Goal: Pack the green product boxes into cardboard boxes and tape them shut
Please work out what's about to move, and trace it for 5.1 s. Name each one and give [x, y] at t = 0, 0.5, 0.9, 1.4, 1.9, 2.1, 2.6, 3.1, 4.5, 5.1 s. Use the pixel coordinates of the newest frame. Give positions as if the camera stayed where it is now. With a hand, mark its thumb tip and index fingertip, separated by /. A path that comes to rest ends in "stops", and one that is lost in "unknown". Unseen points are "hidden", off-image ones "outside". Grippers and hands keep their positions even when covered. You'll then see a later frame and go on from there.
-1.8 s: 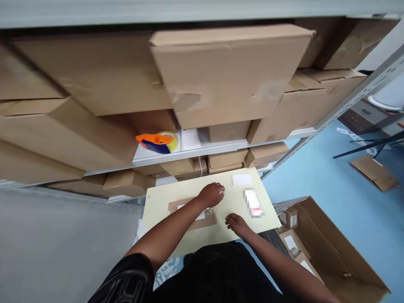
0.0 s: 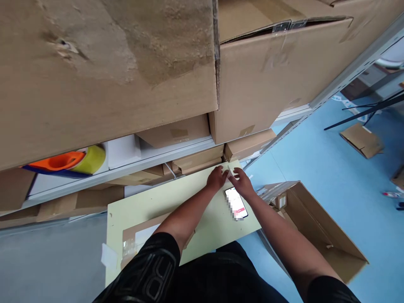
white adhesive label: [231, 172] [241, 176] [252, 184] [188, 203] [137, 253] [136, 260] [147, 254] [157, 248] [142, 270] [120, 285]
left hand: [226, 171]/[223, 166] [228, 177]/[230, 169] [230, 177]/[231, 176] [153, 236]/[162, 233] outside outside outside outside outside outside
right hand: [230, 175]/[233, 170] [250, 174]/[252, 178] [259, 185]/[260, 189] [168, 231]/[175, 222] outside/[92, 282] outside/[89, 289] outside/[111, 278] [96, 302]/[123, 270] outside outside

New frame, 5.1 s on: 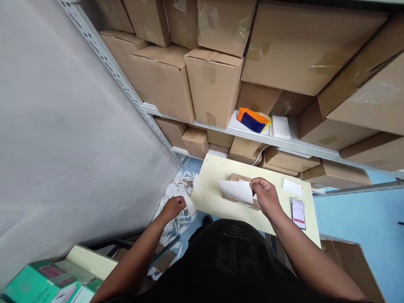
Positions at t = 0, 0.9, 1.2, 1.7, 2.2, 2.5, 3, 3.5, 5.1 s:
small taped cardboard box: [243, 192] [243, 192] [243, 192] [243, 192] [245, 189] [246, 190] [297, 192] outside hidden
white adhesive label: [237, 191] [241, 181] [248, 184] [250, 188] [247, 189] [250, 187] [305, 193] outside hidden
left hand: [185, 204]/[183, 207] [213, 176]/[214, 185] [233, 181]/[231, 186] [240, 185]/[236, 190] [235, 183]/[230, 178] [236, 184]/[234, 182] [285, 182]/[281, 174] outside [237, 237]/[234, 231]
right hand: [252, 184]/[251, 187] [257, 191]/[258, 191] [263, 196]/[263, 195] [262, 197]/[259, 199] [264, 197]/[265, 195] [266, 196]/[264, 197] [333, 214]/[322, 209] outside [294, 225]/[288, 223]

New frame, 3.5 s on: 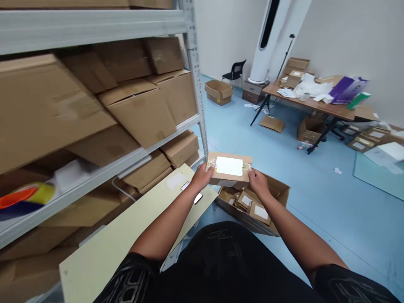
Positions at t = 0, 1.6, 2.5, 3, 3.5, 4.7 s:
left hand: [212, 165]/[211, 162] outside outside unknown
right hand: [249, 169]/[246, 173] [166, 232]/[170, 230] outside unknown

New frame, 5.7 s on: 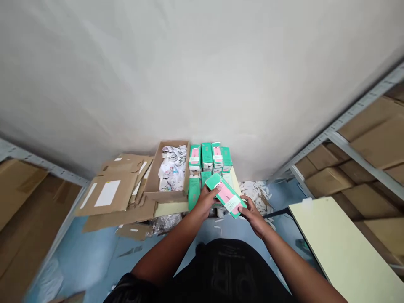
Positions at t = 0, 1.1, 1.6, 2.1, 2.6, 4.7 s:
green product box: [225, 195] [380, 246] [389, 254] [388, 257] [384, 247] [384, 245]
left hand: [221, 187]/[218, 183] [392, 256]/[386, 231] [388, 245]/outside [385, 244]/[400, 253] [378, 242]/[381, 241] [375, 244]/[393, 241]
right hand: [240, 206]/[240, 198] [365, 251]/[374, 252] [371, 256]/[387, 261] [376, 257]/[385, 260] [373, 248]/[391, 249] [379, 245]/[386, 249]

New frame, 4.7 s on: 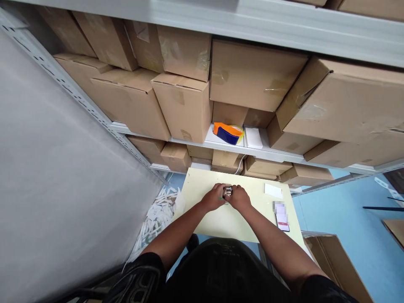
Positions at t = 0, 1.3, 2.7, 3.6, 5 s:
left hand: [224, 202]/[227, 185] [225, 203]/[227, 186] [225, 202]/[226, 187] [225, 205]/[228, 186] [240, 215]/[233, 191]
right hand: [227, 195]/[231, 190] [226, 195]/[231, 191] [226, 196]/[232, 192] [226, 196]/[231, 190] [239, 189]/[236, 164]

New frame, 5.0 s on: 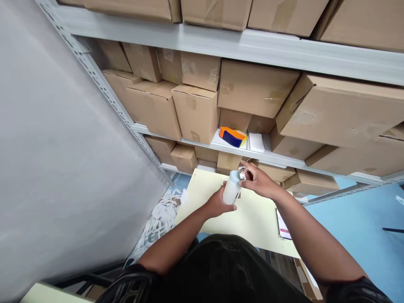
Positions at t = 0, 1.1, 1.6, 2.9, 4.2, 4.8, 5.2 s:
white bottle with silver lid: [233, 188] [234, 192] [234, 196] [237, 192] [240, 186] [242, 193] [246, 197]
right hand: [239, 182]/[238, 161] [242, 187]/[236, 167] [237, 188]/[234, 171] [238, 186]/[237, 176] [243, 178]/[242, 172] [253, 184]/[245, 178] [251, 184]/[253, 176]

